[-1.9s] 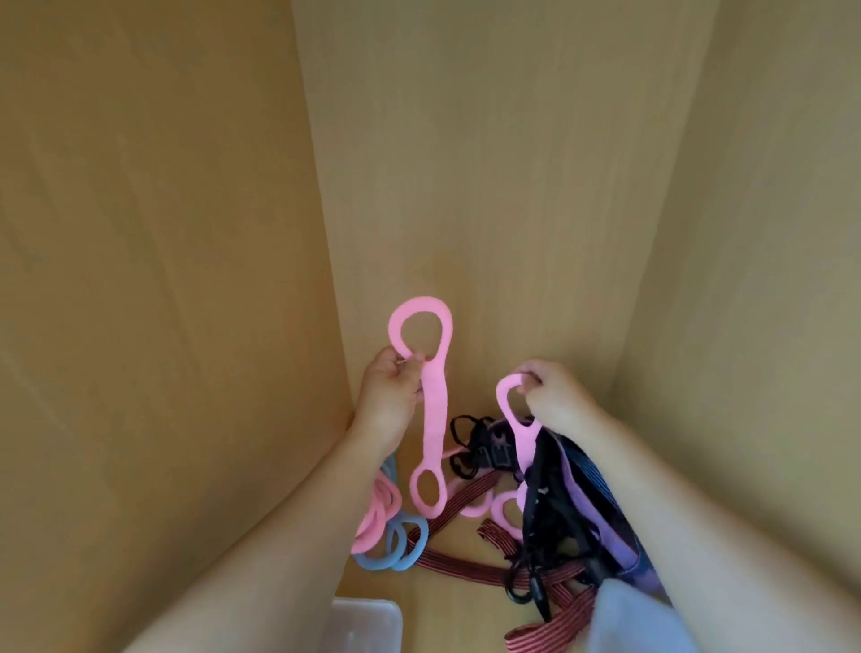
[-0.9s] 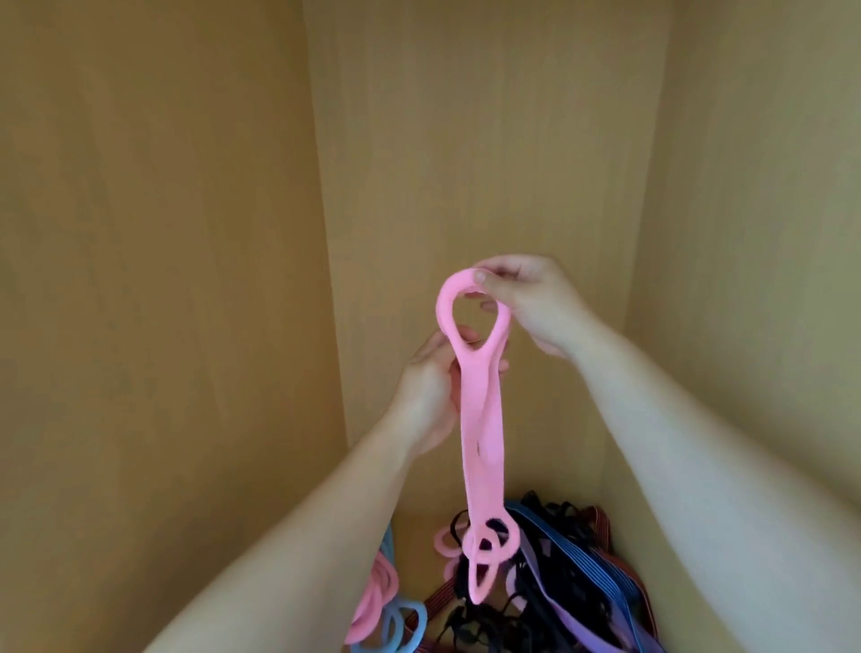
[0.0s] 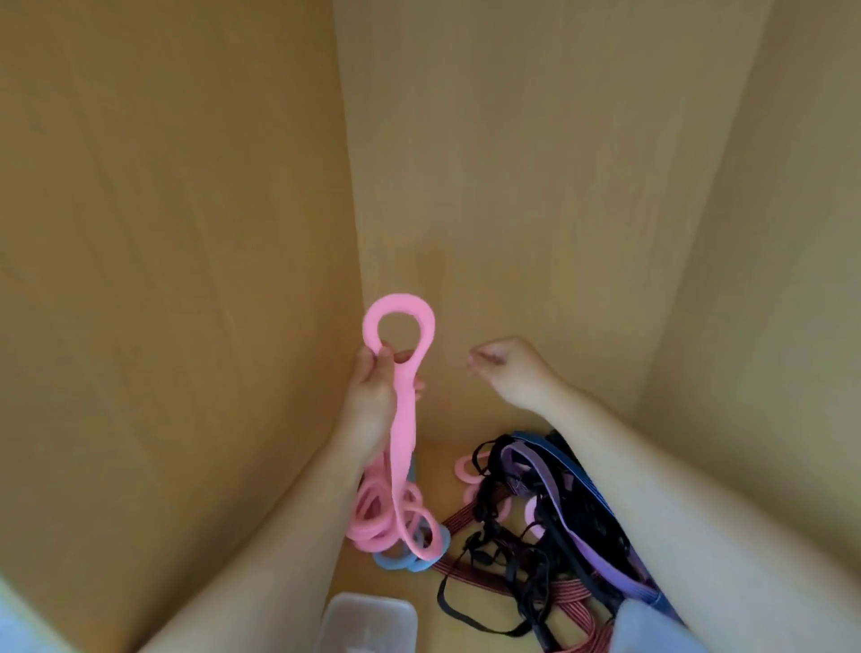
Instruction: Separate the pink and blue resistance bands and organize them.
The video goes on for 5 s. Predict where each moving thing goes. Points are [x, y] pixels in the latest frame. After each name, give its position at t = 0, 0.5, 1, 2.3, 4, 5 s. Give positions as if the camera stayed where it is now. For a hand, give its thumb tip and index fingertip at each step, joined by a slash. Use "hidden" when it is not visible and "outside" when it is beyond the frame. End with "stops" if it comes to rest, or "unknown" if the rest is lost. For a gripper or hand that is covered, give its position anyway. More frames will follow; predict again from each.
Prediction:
pink figure-8 resistance band: [405, 428] [388, 452] [394, 443] [465, 293] [483, 340] [380, 472]
pink figure-8 resistance band: [402, 428] [388, 452] [394, 443] [469, 298] [488, 341] [380, 472]
pink figure-8 resistance band: [474, 478] [465, 491] [473, 465] [482, 312] [491, 343] [382, 472]
left hand: [385, 349]/[398, 348] [372, 403]/[388, 405] [381, 398]/[398, 397] [450, 187]/[486, 192] [490, 377]/[499, 366] [372, 496]/[367, 480]
right hand: [466, 356]/[462, 367] [469, 486]/[464, 484] [470, 434]/[459, 433] [476, 136]/[471, 130] [502, 192]/[492, 182] [376, 463]/[370, 447]

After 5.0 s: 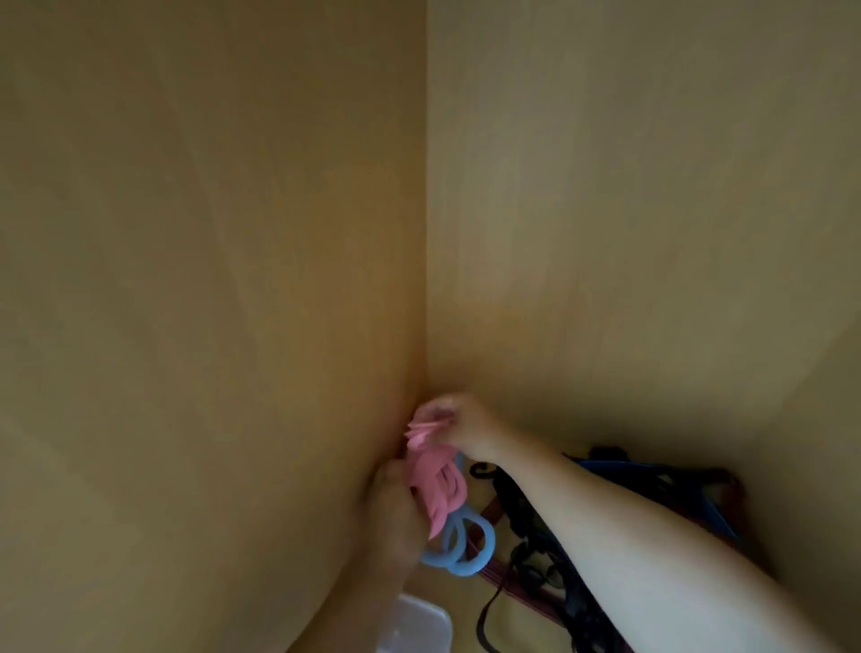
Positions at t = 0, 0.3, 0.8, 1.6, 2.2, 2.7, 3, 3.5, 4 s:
pink figure-8 resistance band: [430, 464] [429, 474] [449, 472] [449, 472] [449, 472] [449, 472] [449, 472] [449, 472] hidden
pink figure-8 resistance band: [430, 464] [429, 474] [449, 472] [449, 472] [449, 472] [449, 472] [449, 472] [449, 472] hidden
pink figure-8 resistance band: [433, 464] [432, 474] [452, 470] [452, 470] [452, 470] [452, 470] [452, 470] [452, 470] hidden
light pink figure-8 resistance band: hidden hidden hidden [647, 487] [661, 469] [781, 318] [831, 174] [573, 308] [446, 425]
tangle of black hooked straps: [565, 552] [565, 552] [565, 552] [638, 562] [636, 550] [611, 567] stops
left hand: [418, 485]/[414, 463] [415, 487]/[419, 495] [509, 477]/[516, 454] [593, 538]/[638, 510] [598, 533]/[633, 501] [631, 424]/[649, 418] [666, 231]/[660, 242] [558, 330]/[579, 323] [426, 438]/[443, 433]
right hand: [426, 448]/[420, 428] [438, 476]/[426, 475] [612, 433]/[584, 429] [676, 463]/[662, 464] [660, 482]/[661, 481] [797, 311]/[775, 317] [804, 175]/[771, 153] [588, 262]/[549, 226] [471, 382]/[458, 366]

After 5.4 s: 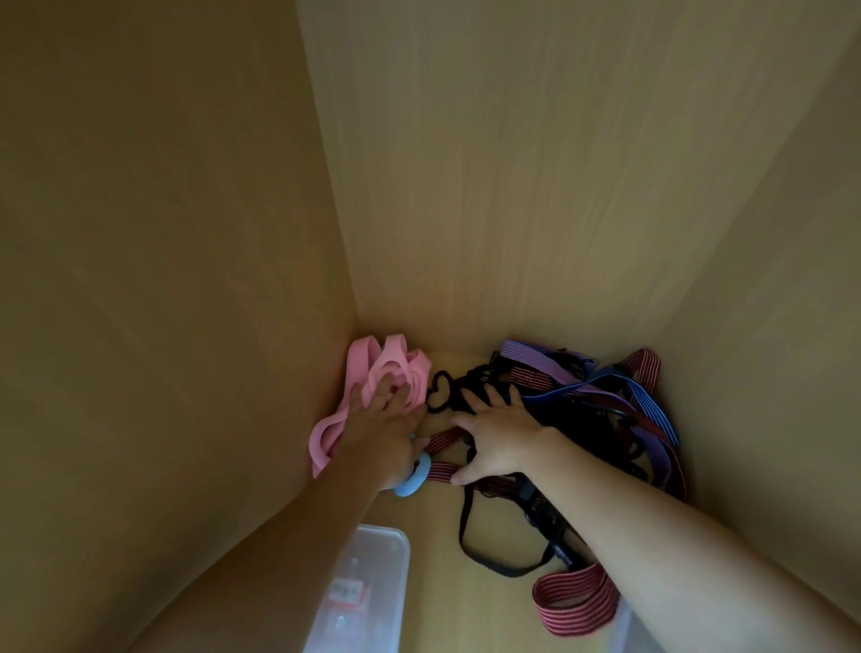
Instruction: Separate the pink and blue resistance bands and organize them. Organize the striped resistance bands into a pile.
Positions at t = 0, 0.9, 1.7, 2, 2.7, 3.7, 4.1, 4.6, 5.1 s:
red and black striped strap: [576, 596] [576, 596] [595, 599] [595, 513] [709, 175] [681, 73] [610, 155] [545, 224] [595, 217]
blue and black striped strap: [619, 388] [638, 442] hidden hidden hidden hidden hidden hidden hidden
purple striped strap: [552, 366] [604, 460] outside stops
tangle of black hooked straps: [545, 424] [584, 479] [631, 557] outside stops
dark red striped strap: [451, 464] [531, 592] stops
left hand: [427, 433]/[426, 395] [445, 450]/[446, 431] [566, 584]/[547, 578] [575, 482]/[572, 500] [602, 254]/[588, 287] [643, 239]/[638, 270] [588, 213]/[588, 242] [545, 143]/[543, 174] [553, 122]/[556, 151]
right hand: [452, 483]/[446, 414] [572, 416]/[568, 392] [581, 495]/[569, 481] [579, 512]/[577, 496] [644, 244]/[651, 204] outside/[610, 93] [654, 196]/[595, 232] [656, 325]/[647, 347] [671, 202]/[663, 218]

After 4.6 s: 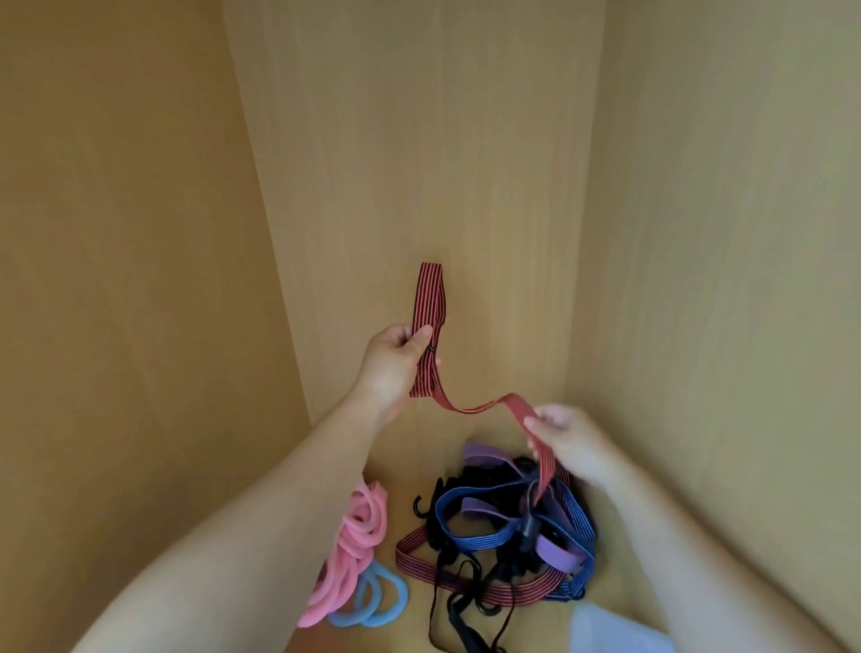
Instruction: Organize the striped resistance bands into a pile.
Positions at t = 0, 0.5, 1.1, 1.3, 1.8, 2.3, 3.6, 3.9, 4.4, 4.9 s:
red and black striped strap: [433, 370] [455, 364] [441, 465] [444, 467] [454, 439] [446, 473] [392, 461] [382, 500] [386, 499] [382, 471]
blue and black striped strap: [500, 532] [500, 532] [500, 532] [500, 532] [500, 532] [500, 532] [500, 532] [500, 532] [496, 506] [475, 443]
left hand: [426, 328]/[427, 344] [426, 319]/[429, 333] [421, 396]/[423, 411] [420, 394]/[422, 408] [414, 383]/[417, 403] [409, 370]/[417, 384] [429, 433]/[413, 442] [407, 413]/[403, 440] [398, 421]/[406, 439] [386, 400]/[393, 410]
right hand: [524, 422]/[522, 437] [501, 349]/[499, 358] [552, 548]/[540, 543] [561, 556]/[559, 545] [514, 426]/[503, 390] [460, 402]/[451, 382] [485, 433]/[459, 424] [495, 476]/[483, 472] [501, 580]/[504, 569] [476, 387]/[484, 396]

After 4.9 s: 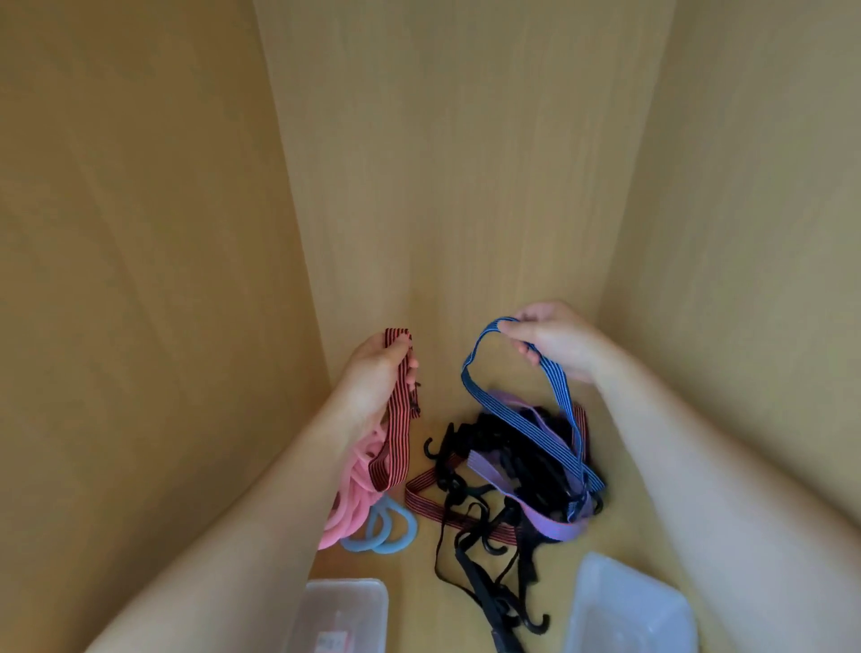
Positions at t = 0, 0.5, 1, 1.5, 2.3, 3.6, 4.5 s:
red and black striped strap: [397, 411] [412, 322] [425, 350] [422, 364] [409, 347] [380, 387] [389, 409]
blue and black striped strap: [531, 384] [551, 245] [486, 236] [456, 217] [428, 236] [403, 232] [417, 331]
left hand: [404, 339]/[411, 350] [459, 268]/[430, 248] [470, 290]/[452, 281] [439, 277]/[435, 294] [400, 246]/[406, 263] [428, 275]/[413, 296] [420, 265]/[437, 312]
right hand: [500, 331]/[509, 342] [465, 191]/[478, 196] [442, 225]/[453, 196] [455, 259]/[454, 247] [483, 304]/[472, 325] [510, 333]/[507, 357] [445, 296]/[446, 291]

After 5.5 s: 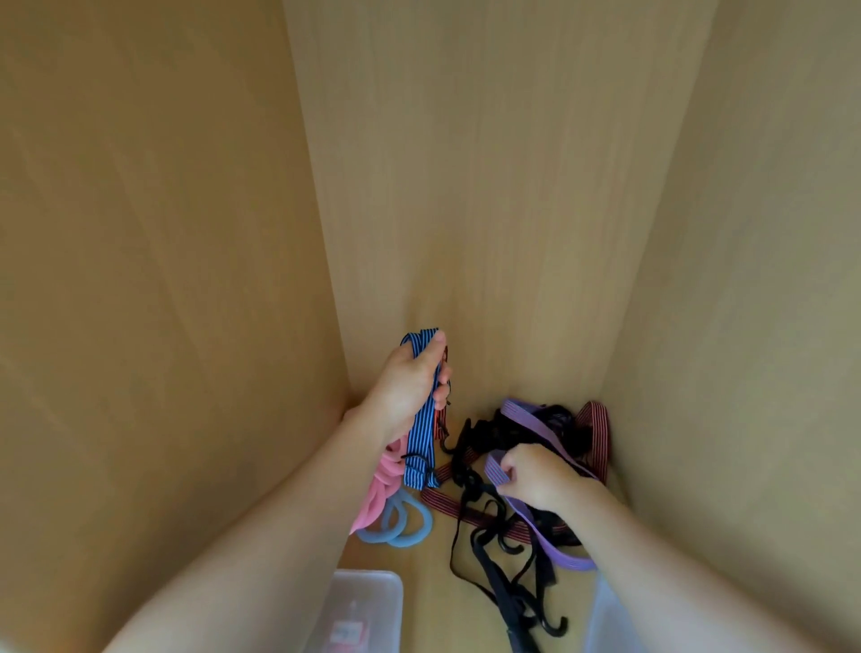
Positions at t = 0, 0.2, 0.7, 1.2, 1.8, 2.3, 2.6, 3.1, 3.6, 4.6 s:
red and black striped strap: [441, 417] [442, 420] [442, 397] [414, 407] [442, 395] [466, 386] [418, 416] [446, 357] [495, 399] [434, 473]
blue and black striped strap: [422, 411] [423, 420] [429, 379] [440, 379] [403, 353] [435, 392] [436, 390] [425, 357] [452, 405] [447, 445]
purple striped strap: [535, 491] [533, 484] [561, 311] [509, 257] [507, 330] [488, 278] [474, 286] [453, 278] [486, 347] [475, 428]
left hand: [444, 331]/[438, 360] [443, 336]/[439, 364] [462, 309]/[452, 329] [489, 304]/[483, 331] [416, 269]/[419, 293] [491, 312]/[477, 343] [490, 326]/[469, 339] [464, 267]/[453, 300] [497, 346]/[500, 359] [485, 362]/[483, 377]
right hand: [497, 486]/[511, 477] [517, 508]/[516, 497] [527, 297]/[535, 307] [469, 235]/[487, 249] [521, 355]/[514, 365] [472, 237]/[463, 226] [461, 222]/[464, 222] [477, 359]/[472, 360] [472, 272]/[470, 279] [470, 398]/[460, 398]

